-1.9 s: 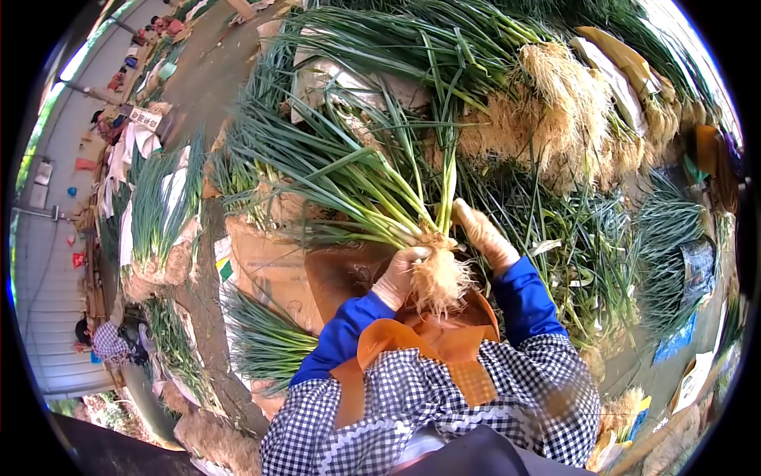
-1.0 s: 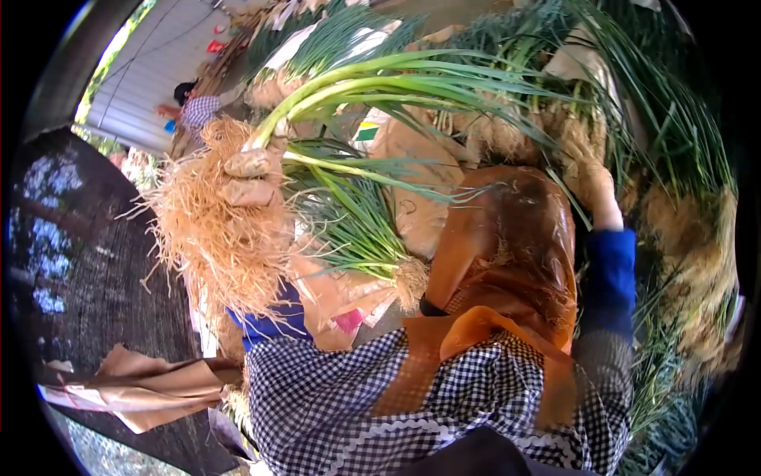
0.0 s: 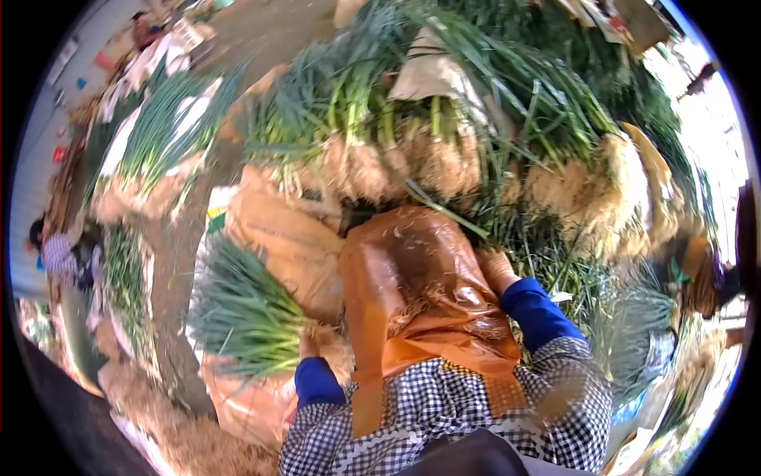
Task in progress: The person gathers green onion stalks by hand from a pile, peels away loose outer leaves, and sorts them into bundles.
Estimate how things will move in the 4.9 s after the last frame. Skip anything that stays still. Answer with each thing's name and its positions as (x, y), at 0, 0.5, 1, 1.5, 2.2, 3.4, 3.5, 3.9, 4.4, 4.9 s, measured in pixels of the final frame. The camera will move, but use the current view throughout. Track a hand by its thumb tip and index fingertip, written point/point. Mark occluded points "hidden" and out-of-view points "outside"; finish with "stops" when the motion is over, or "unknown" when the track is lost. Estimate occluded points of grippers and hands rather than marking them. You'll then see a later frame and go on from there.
bundle of green onions: hidden (540, 126) (490, 177) (499, 179) (506, 186) (496, 147) (491, 155) (505, 176) (496, 182) (502, 183)
left hand: (303, 333)/(306, 329) (320, 272)/(311, 263) (505, 254)/(508, 252) (508, 258)/(500, 260) (503, 262)/(498, 253) (493, 214)/(490, 196) (497, 216)/(492, 197) (508, 250)/(507, 240) (496, 238)/(490, 233) (499, 234)/(499, 226)
right hand: (476, 267)/(474, 256) (552, 163)/(558, 163) (505, 229)/(508, 238) (499, 223)/(512, 231) (516, 228)/(506, 234) (541, 162)/(540, 164) (540, 171)/(533, 181) (539, 172)/(523, 173) (497, 222)/(505, 228) (508, 224)/(498, 222)

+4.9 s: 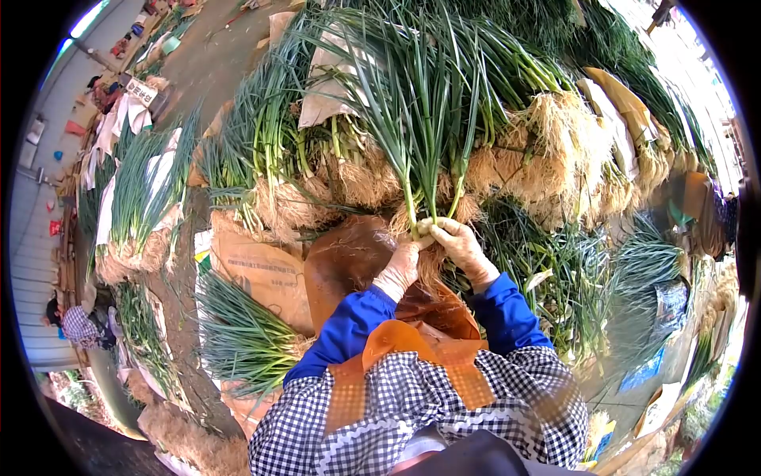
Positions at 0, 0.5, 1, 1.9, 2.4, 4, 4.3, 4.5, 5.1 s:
bundle of green onions: (424, 181) (428, 187) (427, 193) (403, 186) (367, 192) (364, 208) (370, 208) (378, 212) (360, 214)
left hand: (433, 235)/(435, 224) (444, 242)/(449, 237) (435, 245)/(453, 244) (417, 238)/(423, 235) (435, 247)/(421, 240) (393, 246)/(395, 238) (398, 250)/(404, 236) (406, 258)/(408, 249) (391, 255)/(390, 248)
right hand: (435, 225)/(427, 223) (454, 256)/(444, 265) (447, 208)/(435, 219) (459, 234)/(466, 232) (432, 216)/(430, 215) (460, 278)/(474, 279) (443, 247)/(440, 237) (410, 247)/(405, 244) (441, 244)/(447, 235)

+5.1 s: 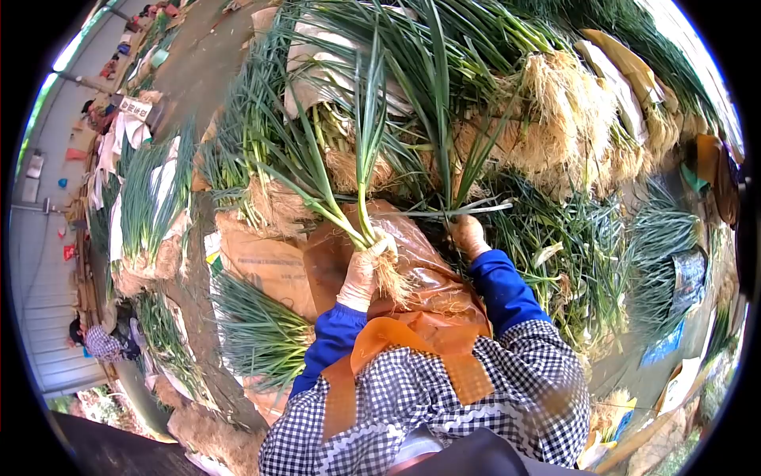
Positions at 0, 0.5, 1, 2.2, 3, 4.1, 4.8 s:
bundle of green onions: (347, 202) (393, 198) (389, 197) (385, 203) (382, 203) (297, 179) (378, 201)
left hand: (383, 242)/(382, 235) (436, 247)/(427, 238) (430, 241)/(422, 235) (418, 242)/(421, 235) (416, 239)/(414, 230) (344, 223)/(343, 215) (431, 237)/(430, 230)
right hand: (443, 224)/(449, 213) (447, 194)/(437, 206) (460, 281)/(475, 280) (418, 210)/(421, 217) (456, 263)/(458, 258) (457, 224)/(465, 216) (439, 222)/(439, 227)

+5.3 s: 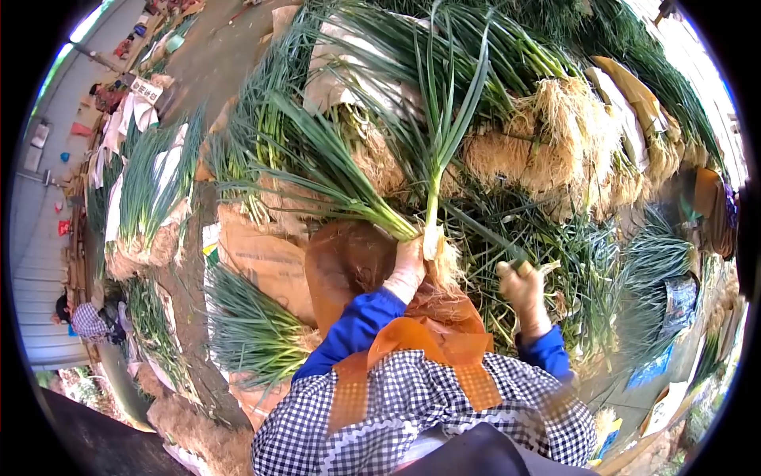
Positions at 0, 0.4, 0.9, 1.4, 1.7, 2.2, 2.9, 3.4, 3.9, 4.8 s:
bundle of green onions: (398, 205) (395, 205) (392, 206) (391, 206) (389, 203) (390, 203) (388, 200) (380, 188) (366, 192) (387, 207)
left hand: (428, 230)/(433, 227) (422, 244)/(429, 236) (422, 240)/(428, 234) (420, 242)/(424, 235) (417, 233)/(428, 229) (421, 234)/(422, 229) (416, 232)/(422, 227) (395, 240)/(419, 214) (429, 236)/(429, 219) (437, 245)/(435, 235)
right hand: (501, 268)/(503, 275) (429, 248)/(423, 233) (434, 199)/(451, 198) (428, 192)/(436, 195) (447, 267)/(449, 272) (430, 203)/(430, 194) (426, 200)/(430, 200) (496, 142)/(500, 136) (470, 173)/(468, 175) (436, 196)/(449, 200)

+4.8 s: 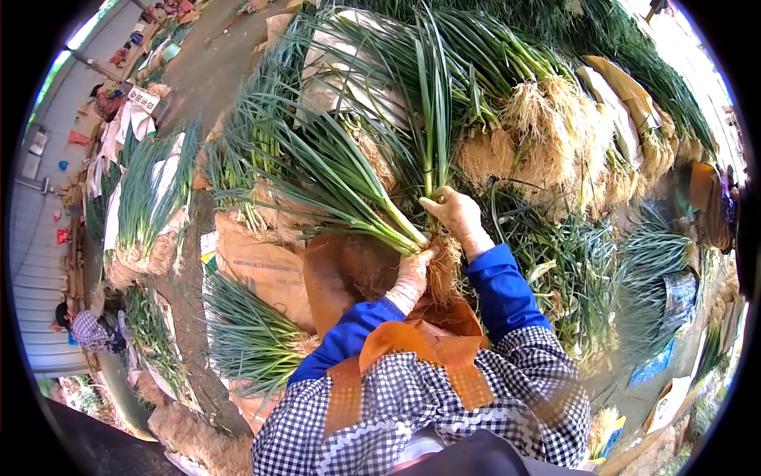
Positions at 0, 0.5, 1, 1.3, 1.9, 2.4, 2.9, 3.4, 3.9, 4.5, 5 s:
left hand: (431, 248)/(428, 239) (428, 242)/(427, 234) (428, 248)/(428, 238) (428, 246)/(430, 239) (414, 249)/(423, 241) (415, 247)/(429, 237) (397, 242)/(417, 232) (397, 247)/(410, 235) (413, 253)/(415, 242) (412, 251)/(421, 241) (386, 253)/(397, 239)
right hand: (428, 199)/(441, 203) (457, 270)/(467, 271) (428, 199)/(434, 198) (426, 229)/(436, 231) (439, 199)/(437, 199) (477, 247)/(472, 256) (451, 194)/(433, 196) (448, 246)/(447, 251) (420, 217)/(429, 222) (464, 232)/(465, 227) (447, 270)/(438, 269)

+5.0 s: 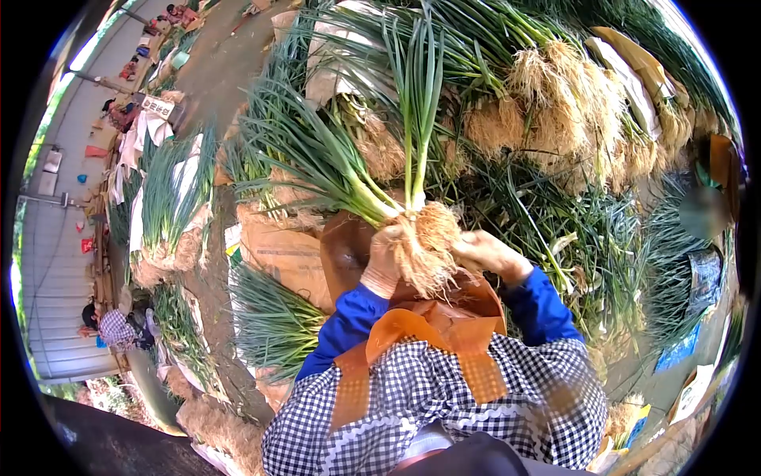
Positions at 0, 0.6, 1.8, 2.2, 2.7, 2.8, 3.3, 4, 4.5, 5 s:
bundle of green onions: (380, 190) (313, 187) (211, 322) (282, 331) stops
small bunch of green onions: hidden hidden hidden hidden (461, 60) (458, 65) (426, 145) (446, 164) (427, 162) (429, 166)
left hand: (396, 228)/(407, 213) (326, 235)/(335, 216) (228, 317)/(226, 310) (327, 311)/(326, 306) (325, 323)/(322, 324) (313, 312)/(305, 312) (460, 222)/(463, 211) (451, 220)/(459, 220) (419, 206)/(433, 208) (433, 221)/(443, 228)
right hand: (459, 242)/(451, 243) (390, 279)/(400, 279) (446, 212)/(443, 214) (484, 212)/(490, 218) (492, 94)/(503, 83) (490, 93)/(497, 88) (449, 188)/(454, 185) (470, 181)/(453, 192) (486, 234)/(483, 230) (434, 192)/(430, 192)

